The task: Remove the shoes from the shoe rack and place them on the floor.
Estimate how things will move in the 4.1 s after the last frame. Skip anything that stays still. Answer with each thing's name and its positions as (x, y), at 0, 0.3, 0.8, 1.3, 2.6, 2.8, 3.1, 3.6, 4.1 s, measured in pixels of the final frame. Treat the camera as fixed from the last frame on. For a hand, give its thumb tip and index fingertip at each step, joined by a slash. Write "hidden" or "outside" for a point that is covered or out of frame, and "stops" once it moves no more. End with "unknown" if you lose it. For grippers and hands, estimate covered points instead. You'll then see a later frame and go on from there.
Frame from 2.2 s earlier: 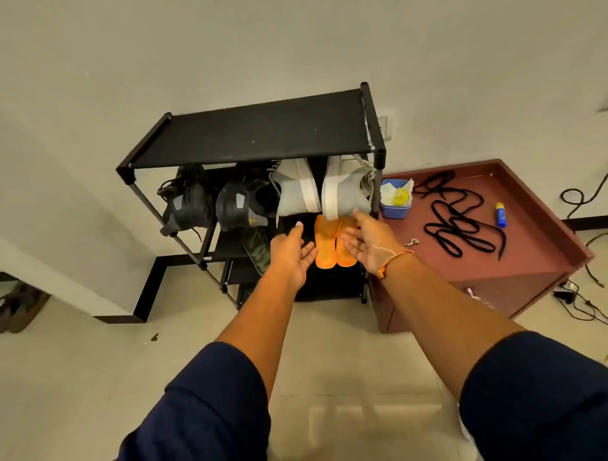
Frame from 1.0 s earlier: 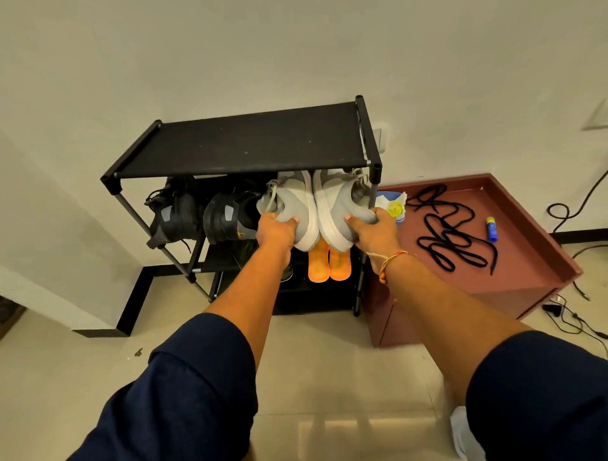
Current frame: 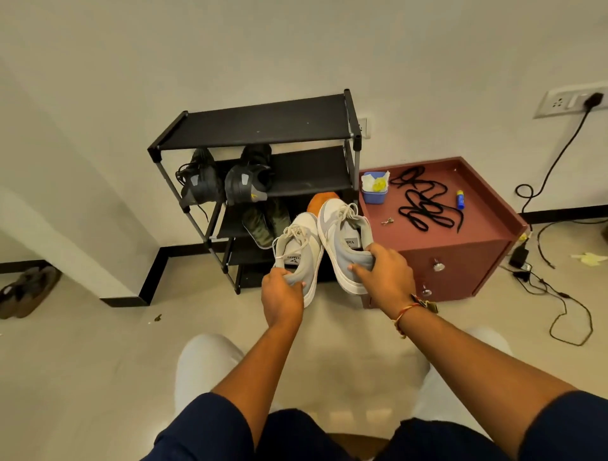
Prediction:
white and grey sneaker: (298, 255) (306, 288) (324, 304) (340, 305) (328, 302) (328, 302) (332, 308) (335, 307) (318, 307)
white and grey sneaker: (345, 242) (351, 280) (363, 307) (370, 317) (296, 315) (304, 307) (313, 318) (315, 318) (309, 319)
left hand: (302, 279)/(291, 274) (306, 312)/(294, 305) (321, 316)/(315, 316) (337, 334)/(340, 336) (286, 308)/(281, 297) (286, 313)/(279, 302) (295, 315)/(289, 304) (297, 328)/(288, 311) (285, 285)/(270, 271)
right hand: (351, 264)/(365, 260) (356, 295)/(369, 289) (370, 321)/(377, 318) (376, 331)/(383, 327) (294, 316)/(302, 316) (313, 322)/(314, 324) (329, 338)/(331, 340) (324, 340)/(331, 338) (297, 249)/(300, 257)

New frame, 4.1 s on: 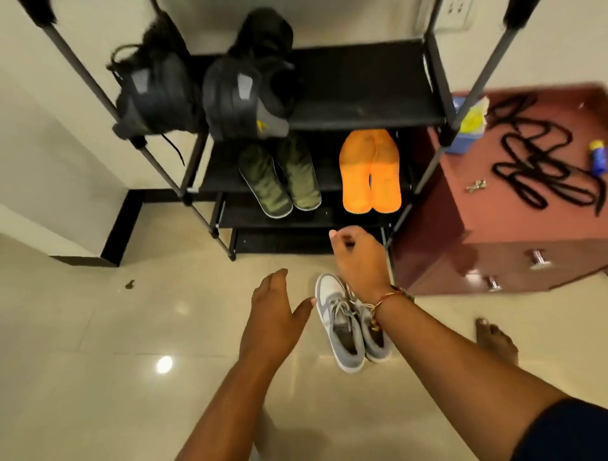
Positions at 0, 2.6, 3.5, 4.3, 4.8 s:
black sneaker: (249, 86) (293, 333) (265, 345) stops
black sneaker: (154, 86) (154, 86) (154, 86) (157, 135) (239, 298)
left hand: (312, 295)/(285, 264) (258, 309)/(237, 294) (150, 135)/(101, 134) (199, 222)/(173, 193) (242, 345)/(249, 321)
right hand: (333, 230)/(336, 242) (305, 355)/(308, 352) (175, 129)/(191, 120) (202, 182)/(212, 179) (255, 336)/(258, 336)

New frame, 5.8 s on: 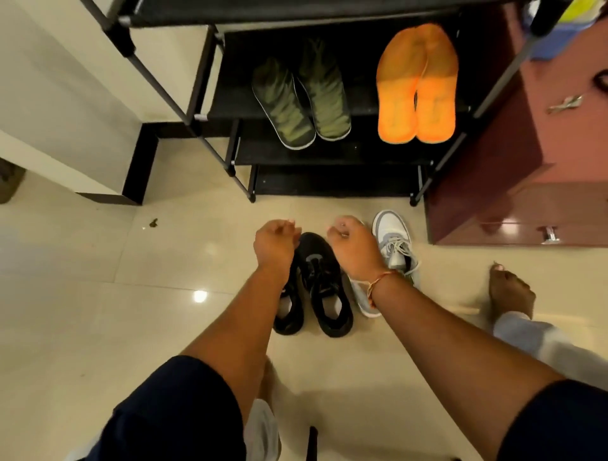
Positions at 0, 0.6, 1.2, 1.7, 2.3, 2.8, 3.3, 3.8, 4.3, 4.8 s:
green camouflage insole: (283, 105) (283, 104) (275, 224) (285, 279) (294, 333) (299, 318) (306, 344) (304, 378) (306, 369) (327, 386)
green camouflage insole: (325, 91) (321, 88) (327, 214) (338, 326) (344, 325) (352, 320) (345, 321) (336, 361) (331, 357) (352, 370)
left hand: (293, 222)/(297, 227) (298, 144)/(299, 143) (309, 296)/(303, 288) unknown
right hand: (326, 226)/(331, 224) (334, 123)/(331, 132) (360, 279)/(361, 277) (377, 379)/(375, 376) (357, 391)/(366, 388) (347, 350)/(358, 339) (333, 340)/(346, 339) (344, 401)/(360, 364) (345, 375)/(357, 348) (386, 238)/(388, 253)

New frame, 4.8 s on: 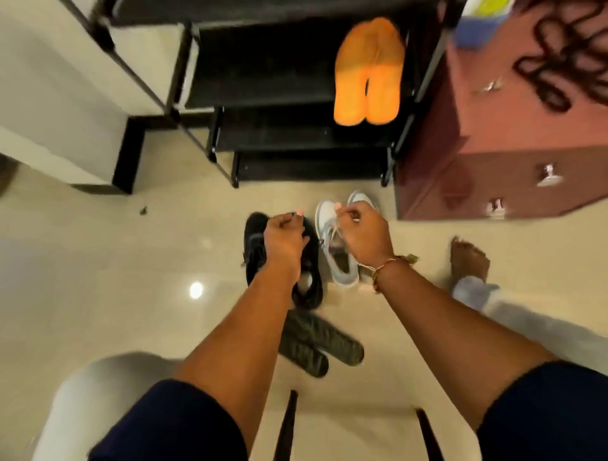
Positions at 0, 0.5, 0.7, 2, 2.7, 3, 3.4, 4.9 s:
orange insole: (352, 74) (352, 74) (353, 72) (321, 234) (365, 315) (352, 328) (344, 313) (347, 305)
orange insole: (386, 71) (386, 71) (387, 70) (387, 243) (400, 319) (396, 323) (388, 317) (388, 317)
left hand: (300, 211)/(298, 218) (352, 113)/(352, 110) (352, 113)/(352, 110) (322, 288)/(323, 281) (345, 362)/(349, 350) (333, 369)/(335, 359) (324, 352)/(315, 345) (425, 190)/(410, 170)
right hand: (337, 202)/(341, 216) (407, 91)/(407, 117) (393, 102)/(393, 114) (394, 275)/(392, 268) (383, 352)/(382, 347) (381, 363)/(384, 354) (375, 367)/(382, 357) (549, 131)/(544, 119)

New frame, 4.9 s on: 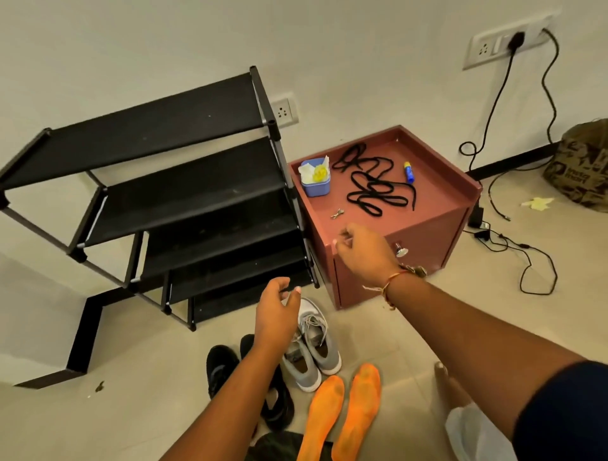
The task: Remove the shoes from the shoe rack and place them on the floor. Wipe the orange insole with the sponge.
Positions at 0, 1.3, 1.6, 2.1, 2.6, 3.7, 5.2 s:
orange insole: (321, 416) (321, 416) (321, 416) (321, 416) (321, 416) (325, 417) (290, 324)
small yellow sponge: (320, 173) (318, 166) (318, 158) (331, 320) (342, 364) (341, 378) (292, 406)
left hand: (296, 288)/(287, 278) (292, 268)/(290, 262) (297, 270)/(295, 264) (337, 326)/(334, 309) (334, 360)/(338, 368) outside/(308, 455) (289, 427)/(302, 394)
right hand: (337, 241)/(339, 235) (327, 173)/(320, 166) (322, 161)/(325, 156) (339, 313)/(335, 313) (342, 362)/(346, 363) (340, 383)/(338, 374) (300, 398)/(304, 389)

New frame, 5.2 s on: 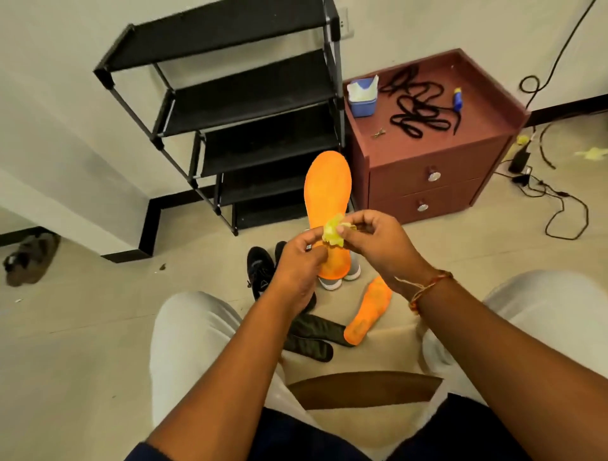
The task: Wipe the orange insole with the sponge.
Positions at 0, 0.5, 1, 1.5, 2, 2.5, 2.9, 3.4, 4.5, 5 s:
orange insole: (328, 209) (327, 210) (326, 204) (329, 218) (324, 213) (329, 203) (326, 202) (315, 200) (296, 178) (293, 175)
small yellow sponge: (333, 231) (334, 226) (332, 228) (333, 222) (331, 229) (339, 216) (344, 209) (336, 214) (323, 222) (327, 222)
left hand: (327, 252)/(339, 232) (326, 229)/(332, 226) (321, 225)/(328, 218) (320, 218)/(332, 228) (320, 223)/(324, 225) (337, 226)/(336, 220) (333, 230)/(309, 210) (301, 210)/(326, 214) (292, 213)/(329, 213) (292, 212)/(330, 209)
right hand: (339, 228)/(341, 228) (346, 217)/(346, 217) (324, 232)/(329, 228) (333, 229)/(333, 219) (334, 234)/(325, 214) (339, 219)/(337, 209) (345, 209)/(339, 197) (338, 216)/(337, 208) (332, 224)/(325, 221) (335, 221)/(328, 221)

